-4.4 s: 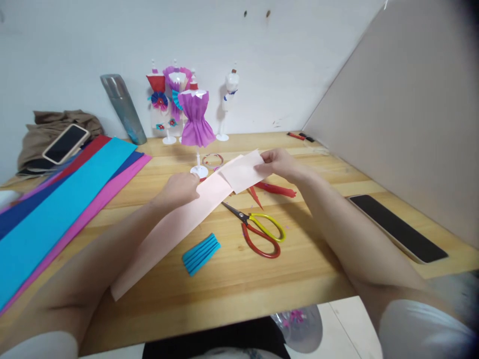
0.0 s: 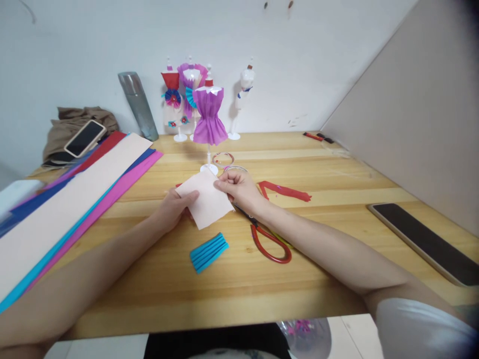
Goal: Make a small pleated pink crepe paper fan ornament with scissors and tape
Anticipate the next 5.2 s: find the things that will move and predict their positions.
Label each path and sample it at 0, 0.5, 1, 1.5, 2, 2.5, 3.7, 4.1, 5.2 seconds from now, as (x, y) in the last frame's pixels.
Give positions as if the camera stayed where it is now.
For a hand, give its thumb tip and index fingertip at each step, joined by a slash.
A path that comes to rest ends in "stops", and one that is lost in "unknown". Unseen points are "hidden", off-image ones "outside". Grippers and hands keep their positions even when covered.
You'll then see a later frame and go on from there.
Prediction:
small pale pink crepe paper piece: (205, 198) (201, 195) (209, 192) (209, 200) (210, 208) (212, 206) (213, 211) (211, 205) (196, 184)
right hand: (213, 183)/(220, 187) (220, 174)/(222, 180) (214, 188)/(215, 186) (222, 192)/(219, 187) (219, 196)/(217, 193) (214, 197)/(218, 193) (211, 189)/(218, 191) (211, 195)/(222, 196) (276, 237)/(249, 216)

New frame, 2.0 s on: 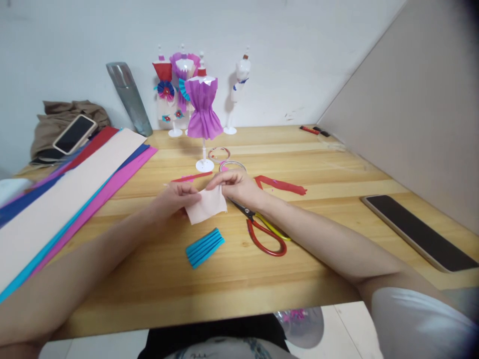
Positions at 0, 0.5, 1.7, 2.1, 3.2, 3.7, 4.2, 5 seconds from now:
small pale pink crepe paper piece: (205, 203) (207, 202) (208, 207) (206, 200) (190, 180) (188, 176) (193, 165) (195, 168)
scissors with red and yellow handles: (257, 221) (257, 221) (257, 221) (257, 221) (258, 222) (248, 194) (225, 163) (223, 175)
left hand: (203, 193)/(199, 199) (206, 196)/(202, 203) (213, 200)/(210, 203) (210, 192)/(210, 196) (191, 178)/(193, 174) (188, 173)/(191, 170) (191, 163)/(196, 159) (194, 161)/(199, 160)
right hand: (214, 191)/(212, 188) (208, 193)/(213, 188) (206, 184)/(212, 186) (206, 191)/(217, 191) (272, 230)/(244, 210) (252, 209)/(238, 185) (209, 163)/(214, 155) (206, 178)/(216, 168)

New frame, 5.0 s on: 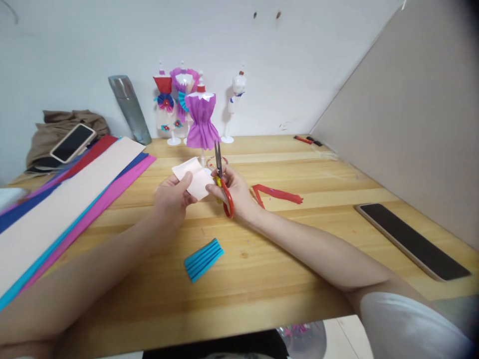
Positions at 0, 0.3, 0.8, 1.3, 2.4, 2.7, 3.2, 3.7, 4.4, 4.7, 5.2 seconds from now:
small pale pink crepe paper piece: (194, 178) (193, 177) (181, 164) (182, 165) (181, 165) (181, 165) (182, 165) (190, 171) stops
scissors with red and yellow handles: (222, 186) (223, 187) (222, 195) (221, 198) stops
left hand: (194, 172)/(198, 171) (191, 173)/(195, 170) (180, 161)/(182, 156) (184, 159)/(182, 157) (181, 159)/(178, 157) (182, 158)/(179, 158) (183, 159)/(183, 157) (187, 168)/(193, 162) stops
right hand: (205, 189)/(215, 178) (203, 191)/(212, 179) (205, 194)/(208, 191) (202, 198)/(205, 198) (199, 196)/(212, 203) (198, 196)/(212, 204) (202, 195)/(210, 206) (200, 195)/(204, 202) (200, 191)/(204, 204) stops

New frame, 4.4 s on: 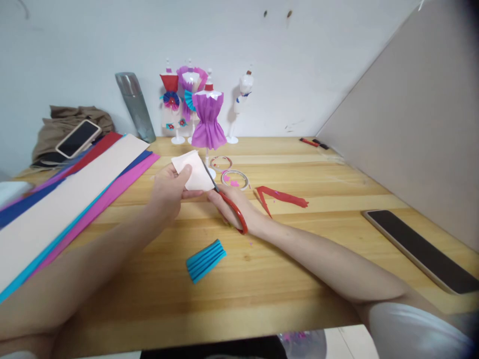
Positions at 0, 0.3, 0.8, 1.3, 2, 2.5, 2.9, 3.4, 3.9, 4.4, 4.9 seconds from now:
small pale pink crepe paper piece: (194, 172) (194, 172) (195, 173) (198, 178) (199, 180) (199, 181) (201, 191) (201, 194) (206, 203) (204, 197) (194, 182)
scissors with red and yellow handles: (223, 197) (222, 198) (224, 198) (224, 196) (223, 196) (234, 194) (244, 191) (243, 180) (233, 191) (237, 183) (239, 190)
left hand: (192, 168)/(196, 162) (191, 167)/(196, 162) (194, 168)/(199, 164) (200, 175)/(204, 172) (202, 177)/(206, 174) (202, 176)/(206, 174) (208, 188)/(208, 188) (211, 190)/(209, 191) (220, 194)/(216, 202) (212, 183)/(212, 193) (195, 168)/(200, 175)

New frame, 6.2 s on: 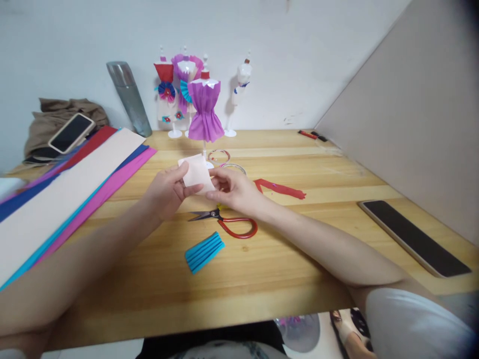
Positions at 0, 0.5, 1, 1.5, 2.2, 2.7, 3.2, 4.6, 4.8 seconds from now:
small pale pink crepe paper piece: (197, 174) (201, 177) (211, 170) (218, 177) (221, 176) (220, 172) (203, 176) (214, 193) (214, 194)
left hand: (190, 163)/(201, 162) (191, 164)/(200, 165) (214, 182)/(209, 187) (216, 199)/(211, 203) (220, 205)/(219, 191) (217, 195)/(214, 189) (207, 180)/(207, 182) (203, 174)/(203, 172) (204, 175)/(202, 173)
right hand: (203, 196)/(198, 180) (207, 192)/(211, 192) (211, 179)/(213, 177) (213, 177)/(212, 177) (222, 163)/(225, 168) (226, 156)/(229, 168) (223, 170)/(218, 153) (218, 173)/(218, 169) (221, 174)/(220, 171)

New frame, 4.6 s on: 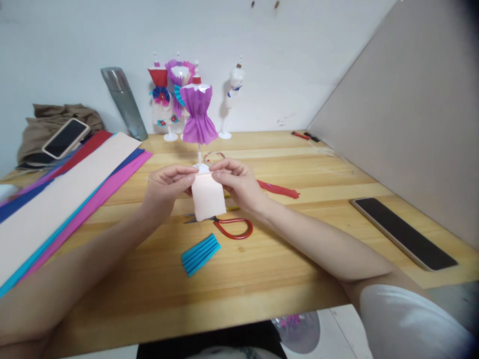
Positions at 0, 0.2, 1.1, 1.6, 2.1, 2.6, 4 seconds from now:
small pale pink crepe paper piece: (208, 195) (208, 196) (202, 187) (204, 182) (201, 174) (201, 175) (199, 193)
left hand: (197, 176)/(198, 174) (198, 178)/(196, 175) (197, 179)/(197, 178) (200, 176)/(198, 179) (199, 176)/(195, 173) (198, 176)/(196, 179) (202, 185)/(197, 191)
right hand: (211, 175)/(211, 171) (214, 176)/(214, 174) (209, 178)/(211, 178) (209, 173)/(213, 173) (209, 173)/(214, 173) (206, 183)/(206, 169) (203, 190)/(204, 187)

